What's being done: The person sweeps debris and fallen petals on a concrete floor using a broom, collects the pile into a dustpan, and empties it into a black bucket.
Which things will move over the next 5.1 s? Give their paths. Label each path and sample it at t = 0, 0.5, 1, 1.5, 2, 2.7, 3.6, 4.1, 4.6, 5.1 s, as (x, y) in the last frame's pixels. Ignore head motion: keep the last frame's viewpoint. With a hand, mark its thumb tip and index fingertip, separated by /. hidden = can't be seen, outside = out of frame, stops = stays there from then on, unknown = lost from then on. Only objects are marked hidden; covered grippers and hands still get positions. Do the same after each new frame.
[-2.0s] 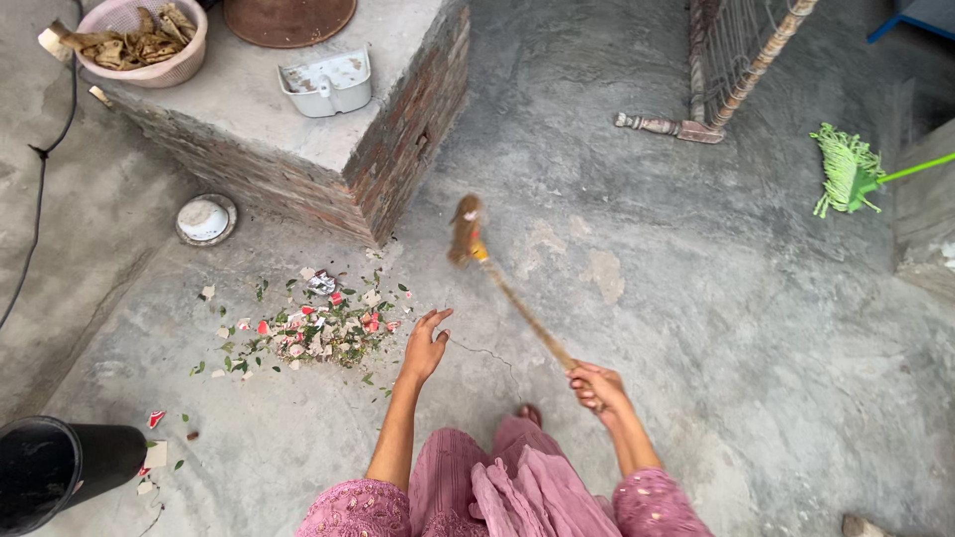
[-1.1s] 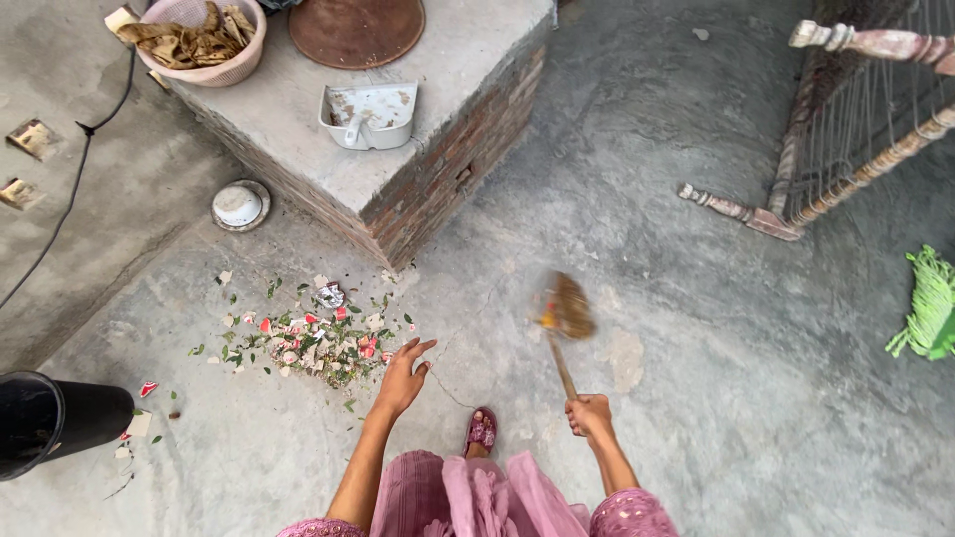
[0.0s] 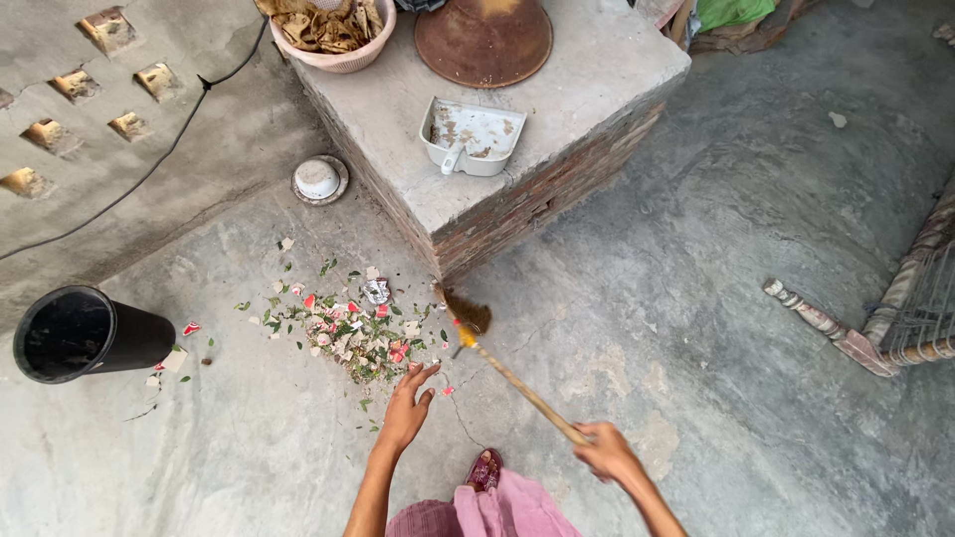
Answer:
straw broom with wooden handle: (500, 368) (542, 314) (429, 416) (478, 392) (389, 416) (355, 331) (526, 218) (661, 138) (586, 179) (610, 181)
white plastic dustpan: (472, 136) (472, 136) (472, 136) (472, 136) (472, 136) (472, 136) (472, 136) (472, 136) (456, 133) (379, 152)
pile of petals, leaves and scraps: (352, 334) (352, 334) (316, 338) (278, 360) (284, 351) (322, 335) stops
left hand: (432, 391)/(436, 365) (399, 368)/(406, 341) (350, 369)/(360, 341) (334, 372)/(345, 345) (324, 374)/(333, 347) (295, 363)/(303, 339) (380, 298)/(390, 289) (446, 196)/(448, 202) (437, 172)/(442, 170) (349, 224)/(356, 212)
right hand: (577, 452)/(568, 427) (548, 378)/(551, 382) (490, 499)/(489, 479) (466, 466)/(474, 466) (403, 461)/(405, 463) (410, 479)/(426, 428) (543, 433)/(568, 407) (651, 270)/(662, 259) (612, 321)/(622, 295) (622, 330)/(632, 314)

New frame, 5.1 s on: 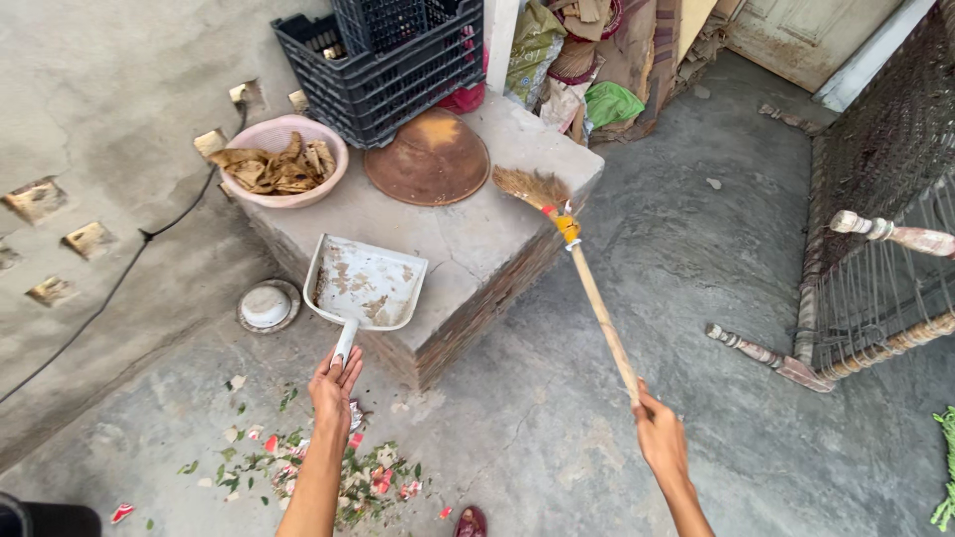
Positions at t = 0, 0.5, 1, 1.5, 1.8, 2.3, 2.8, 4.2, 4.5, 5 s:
straw broom with wooden handle: (583, 268) (493, 409) (489, 352) (450, 347) (418, 341) (424, 310) (422, 379) (583, 386) (599, 414) (547, 370)
white plastic dustpan: (364, 285) (269, 337) (262, 344) (232, 292) (229, 305) (187, 318) (195, 342) (377, 296) (392, 276) (417, 276)
left hand: (338, 360)/(342, 345) (250, 413)/(255, 395) (240, 422)/(247, 402) (227, 382)/(231, 362) (224, 390)/(226, 369) (191, 414)/(193, 392) (199, 429)/(199, 409) (359, 359)/(362, 343) (382, 332)/(382, 321) (368, 404)/(374, 392)
right hand: (637, 406)/(639, 387) outside (552, 497)/(556, 474) (541, 524)/(542, 483) (487, 461)/(493, 438) (496, 456)/(499, 421) (517, 504)/(513, 463) outside/(659, 524) outside/(636, 519) (538, 435)/(545, 422)

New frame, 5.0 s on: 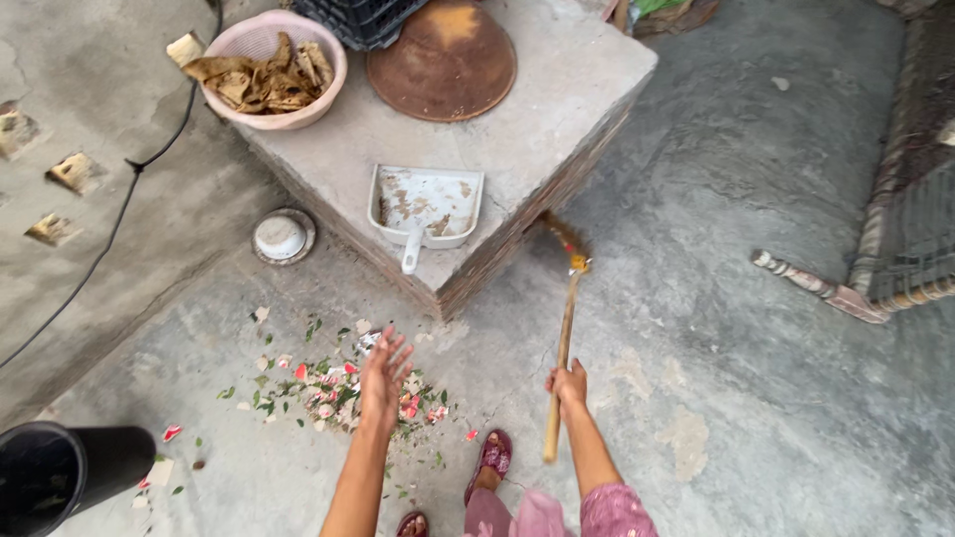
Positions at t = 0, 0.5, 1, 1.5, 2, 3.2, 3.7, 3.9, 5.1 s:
straw broom with wooden handle: (570, 306) (510, 352) (561, 429) (440, 470) (404, 497) outside (214, 447) (237, 456) outside
pile of petals, leaves and scraps: (340, 394) (340, 394) (340, 394) (340, 394) (297, 454) outside (55, 474) (26, 470) (47, 523)
crumpled silver wrapper: (366, 345) (366, 345) (366, 345) (366, 345) (331, 333) (357, 288) stops
left hand: (384, 339)/(390, 326) (395, 403)/(399, 384) (330, 417)/(337, 396) (298, 479)/(308, 453) outside/(299, 521) outside (56, 534)/(81, 504) (89, 523)/(112, 494) outside
right hand: (556, 369)/(563, 357) (520, 421)/(526, 420) (595, 502)/(586, 489) (427, 511)/(428, 520) outside outside (227, 522)/(232, 516) outside outside

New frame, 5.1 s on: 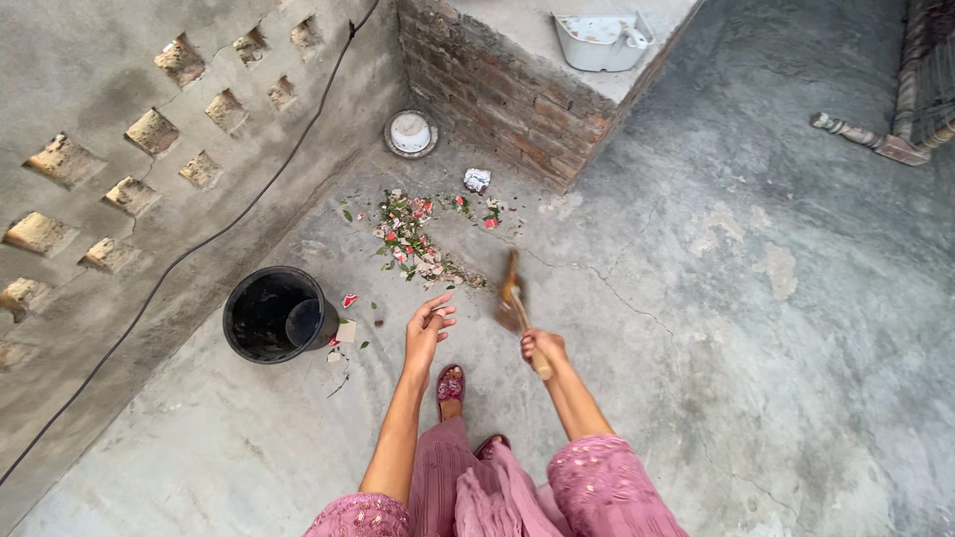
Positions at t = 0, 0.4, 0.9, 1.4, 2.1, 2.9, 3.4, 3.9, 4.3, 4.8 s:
straw broom with wooden handle: (518, 307) (600, 354) (637, 475) (482, 297) (611, 485) (432, 251) (547, 298) (499, 239) (555, 215) (527, 200)
pile of petals, leaves and scraps: (413, 242) (413, 242) (413, 242) (402, 229) (388, 220) (396, 216) (403, 220) stops
left hand: (441, 314)/(449, 297) (454, 318)/(463, 302) (448, 337)/(456, 320) (408, 344)/(414, 328) (400, 299)/(411, 287) (338, 298)/(349, 284) (341, 267)/(350, 252) (352, 253)/(359, 239) (379, 231)/(385, 217) (364, 252)/(369, 240)
right hand: (524, 328)/(526, 330) (635, 417)/(631, 421) (641, 464)/(646, 463) (513, 335)/(517, 340) (603, 518)/(599, 520) (445, 289)/(447, 296) (556, 337)/(553, 339) (490, 252)/(491, 257) (567, 264)/(566, 262) (519, 228)/(520, 230)

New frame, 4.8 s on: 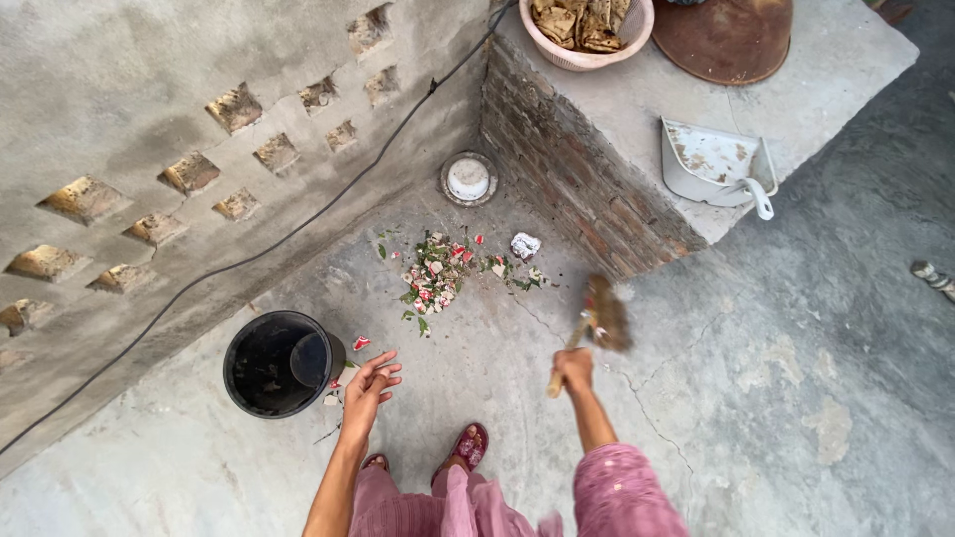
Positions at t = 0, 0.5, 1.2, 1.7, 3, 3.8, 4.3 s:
straw broom with wooden handle: (582, 328) (651, 390) (652, 327) (655, 391) (502, 248) (564, 323) (543, 322)
crumpled silver wrapper: (525, 245) (525, 245) (525, 245) (525, 245) (525, 245) (525, 245) (462, 239)
right hand: (564, 356)/(564, 359) (683, 485)/(686, 467) (635, 364)/(643, 364) (661, 476)/(664, 469) (515, 288)/(517, 292) (553, 338)/(549, 345) (570, 392)/(569, 389)

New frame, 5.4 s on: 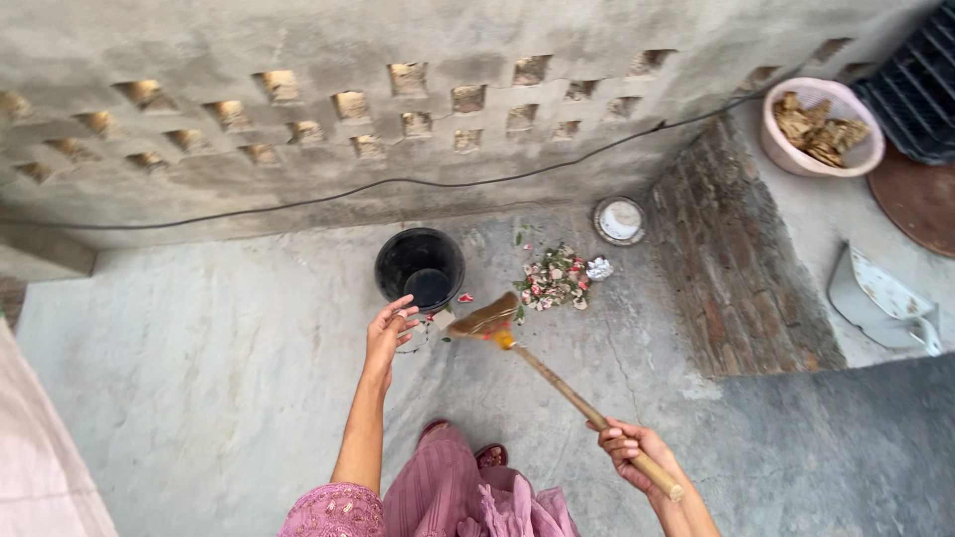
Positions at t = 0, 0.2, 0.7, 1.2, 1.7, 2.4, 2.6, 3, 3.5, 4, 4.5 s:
straw broom with wooden handle: (545, 370) (479, 405) (285, 528) (424, 411) (444, 415) (499, 394) (507, 387) (374, 458) (452, 402) (472, 365) (505, 304)
left hand: (402, 314)/(410, 298) (370, 341)/(376, 323) (227, 473)/(230, 451) (215, 473)/(222, 450) (241, 432)/(251, 410) (276, 418)/(286, 398) (276, 412)/(286, 393) (262, 425)/(271, 406) (254, 431)/(263, 411) (338, 386)/(347, 368) (393, 353)/(399, 342)
right hand: (612, 420)/(589, 423) (546, 442)/(532, 448) (343, 533)/(346, 535) (463, 438)/(464, 440) (491, 473)/(492, 476) (517, 447)/(518, 444) (531, 451)/(531, 446) (427, 501)/(423, 501) (476, 439)/(475, 444) (511, 398)/(513, 401) (544, 361)/(541, 356)

